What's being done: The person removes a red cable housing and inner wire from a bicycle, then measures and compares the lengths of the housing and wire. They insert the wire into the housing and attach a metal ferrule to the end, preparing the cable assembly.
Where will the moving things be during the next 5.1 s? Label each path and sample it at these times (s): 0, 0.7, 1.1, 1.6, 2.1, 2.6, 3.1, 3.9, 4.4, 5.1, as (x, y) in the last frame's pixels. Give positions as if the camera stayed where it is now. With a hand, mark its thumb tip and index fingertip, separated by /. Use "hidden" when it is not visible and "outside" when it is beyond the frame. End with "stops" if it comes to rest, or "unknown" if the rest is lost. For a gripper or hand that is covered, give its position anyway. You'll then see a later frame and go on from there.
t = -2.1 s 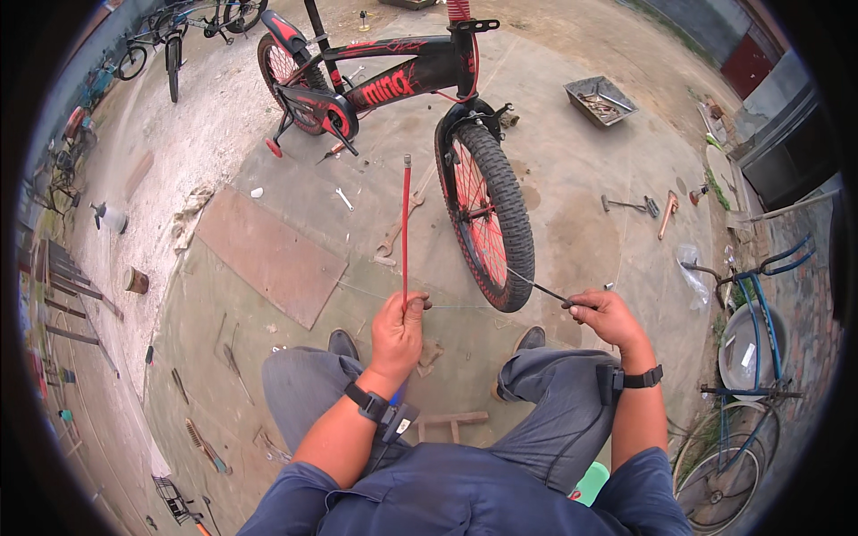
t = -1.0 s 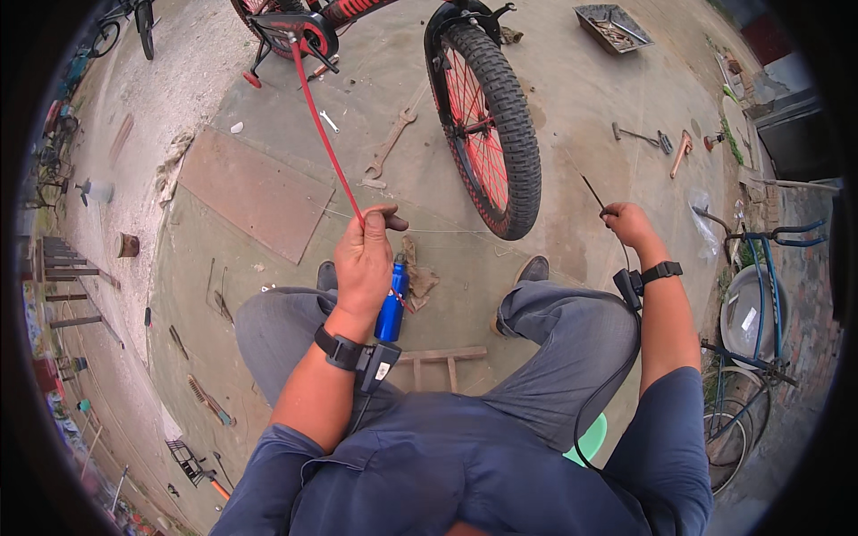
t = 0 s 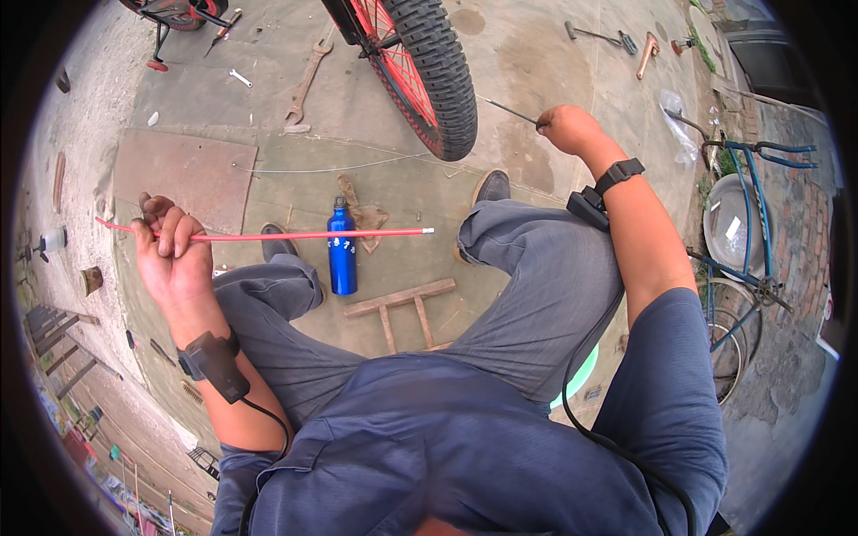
red cable housing: (252, 237) (236, 235) (226, 242) (204, 174) (251, 112) (264, 96) (273, 78) (283, 102) (284, 85) (312, 79)
black cable housing: (547, 127) (538, 149) stops
left hand: (133, 220)/(148, 196) (127, 224)/(146, 193) (128, 233)/(141, 202) (86, 221)/(99, 197) (100, 199)/(99, 180) (100, 196)/(101, 176) (109, 192)/(111, 172) (117, 184)/(119, 173) (121, 179)/(127, 165) (135, 163)/(137, 150)
right hand: (544, 131)/(540, 127) (538, 120)/(539, 112) (425, 219)/(416, 193) (434, 136)/(426, 137) (584, 72)/(571, 60) (597, 72)/(587, 56) (595, 71)/(590, 53) (597, 66)/(589, 46) (601, 67)/(594, 46) (601, 69)/(597, 51)

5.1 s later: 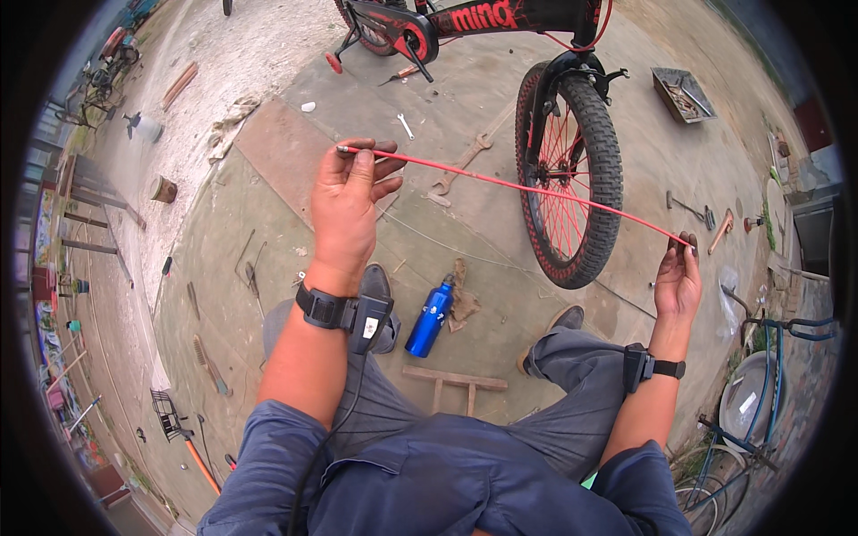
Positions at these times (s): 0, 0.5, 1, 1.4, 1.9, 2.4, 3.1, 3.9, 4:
red cable housing: (523, 188) (530, 194) (529, 196) (523, 196) (521, 199) (525, 205) (524, 206) (515, 219) (515, 218)
left hand: (364, 151)/(369, 142) (382, 160)/(388, 147) (378, 157)/(386, 146) (367, 151)/(374, 144) (364, 149)/(372, 144) (369, 151)/(375, 136) (359, 150)/(363, 133) stops

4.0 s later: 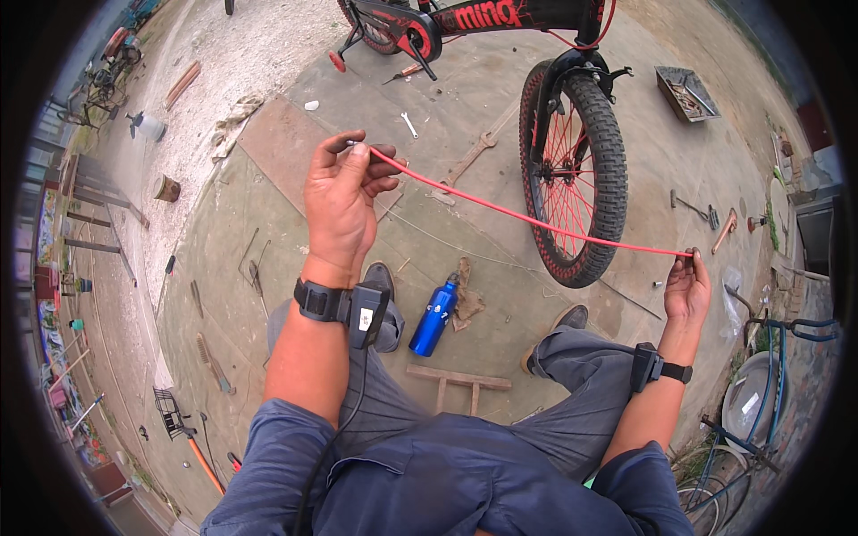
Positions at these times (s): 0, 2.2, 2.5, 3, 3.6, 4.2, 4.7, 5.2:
red cable housing: (520, 217) (527, 227) (526, 226) (517, 233) (510, 233) (508, 234) (525, 240) (522, 220)
left hand: (358, 146)/(361, 131) (354, 150)/(358, 143) (353, 151)/(358, 144) (352, 151)/(357, 144) (354, 150)/(358, 143) (361, 152)/(363, 144) (373, 152)/(372, 144) (374, 147)/(386, 145)
right hand: (696, 255)/(693, 250) (627, 243)/(631, 233) (626, 243)/(630, 234) (621, 245)/(627, 236) (613, 246)/(620, 238) (614, 245)/(617, 237) (663, 237)/(659, 231) (664, 240)/(656, 239)

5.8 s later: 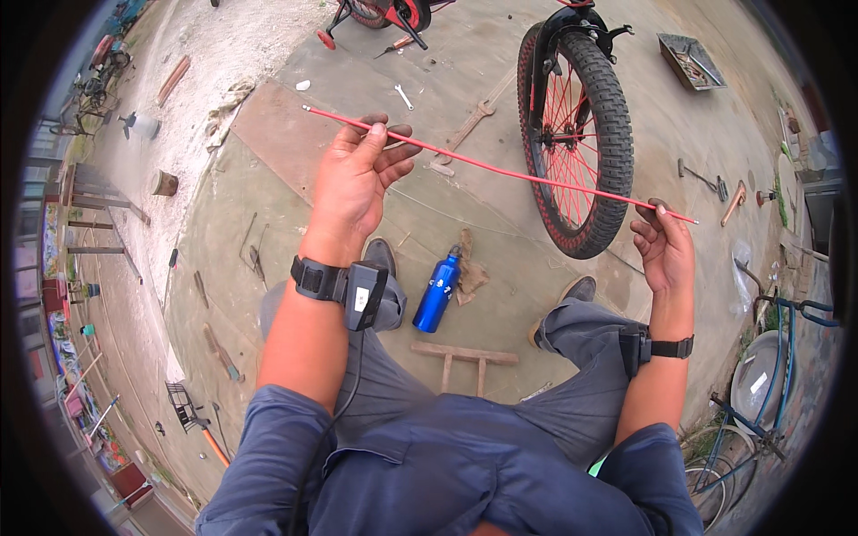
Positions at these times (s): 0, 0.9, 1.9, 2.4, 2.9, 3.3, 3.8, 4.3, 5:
red cable housing: (499, 170) (502, 150) (502, 159) (501, 157) (497, 158) (498, 160) (494, 162) (452, 175) (494, 167)
left hand: (378, 125)/(385, 118) (378, 123)/(388, 118) (396, 129)/(408, 125) (396, 128)/(409, 125) (395, 125)/(405, 128) (392, 124)/(402, 129) (386, 123)/(395, 128) (326, 112)/(330, 116) (498, 163)/(500, 154)
right hand: (662, 208)/(651, 200) (663, 210)/(652, 199) (659, 210)/(649, 200) (659, 210)/(650, 200) (657, 206)/(647, 202) (656, 205)/(644, 201) (652, 206)/(634, 203) (589, 285)/(569, 285) (531, 259)/(521, 228)

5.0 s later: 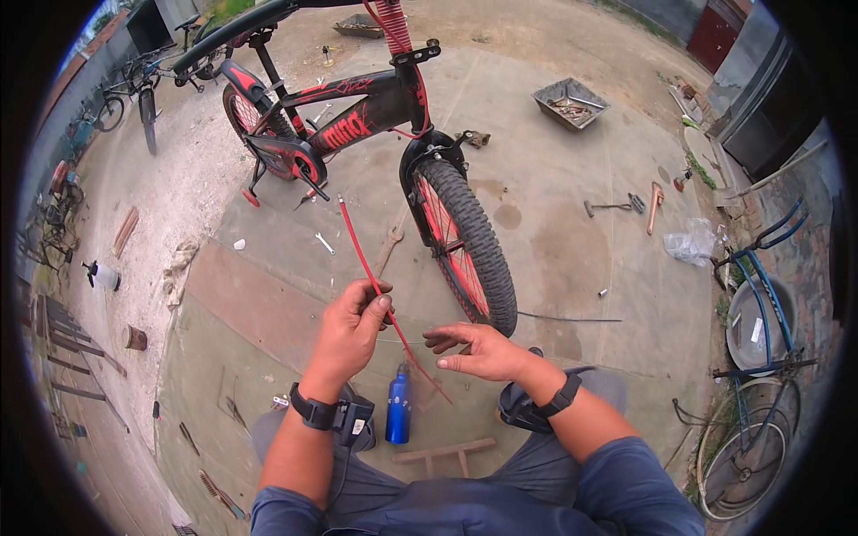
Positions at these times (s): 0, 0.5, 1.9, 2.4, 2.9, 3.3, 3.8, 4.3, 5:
red cable housing: (383, 301) (449, 249) (399, 69) (378, 50) (382, 45) (397, 49) (392, 50) (386, 10) (373, 21)
left hand: (384, 299)/(387, 290) (452, 288)/(450, 268) (319, 63)/(311, 65) (332, 40)/(326, 44) (322, 38)/(316, 42) (322, 40)/(319, 42) (333, 28)/(332, 27) (304, 25)/(307, 22) (299, 33)/(305, 34)
right hand: (441, 360)/(429, 338) (435, 342)/(426, 336) (498, 197)/(483, 205) (448, 179)/(435, 183) (457, 164)/(443, 169) (486, 150)/(477, 153) (476, 138)/(479, 137) (472, 91)/(472, 95) (483, 98)/(480, 102)

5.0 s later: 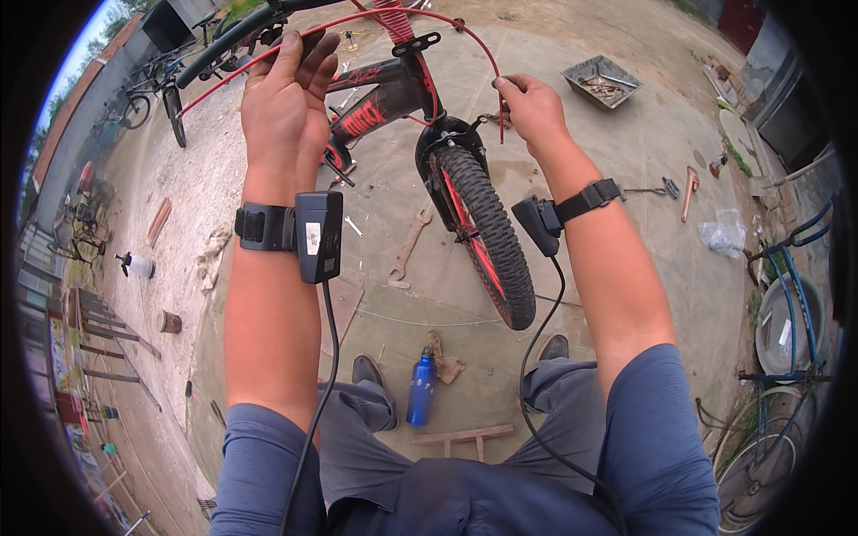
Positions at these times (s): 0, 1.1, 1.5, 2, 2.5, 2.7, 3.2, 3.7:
red cable housing: (369, 13) (357, 224) (389, 340) (435, 325) (427, 313) (431, 306) stops
left hand: (288, 38)/(297, 37) (270, 233)/(276, 209) (364, 338)/(372, 316) (311, 296)/(315, 293) (344, 319)/(341, 312) (346, 318)/(341, 310) (346, 309)/(341, 305) (349, 303)/(348, 302)
right hand: (496, 81)/(496, 84) (568, 253)/(576, 238) (406, 350)/(407, 341) (441, 338)/(445, 341) (434, 327)/(435, 336) (437, 324)/(434, 330) (429, 323)/(430, 329) (429, 320)/(427, 326)

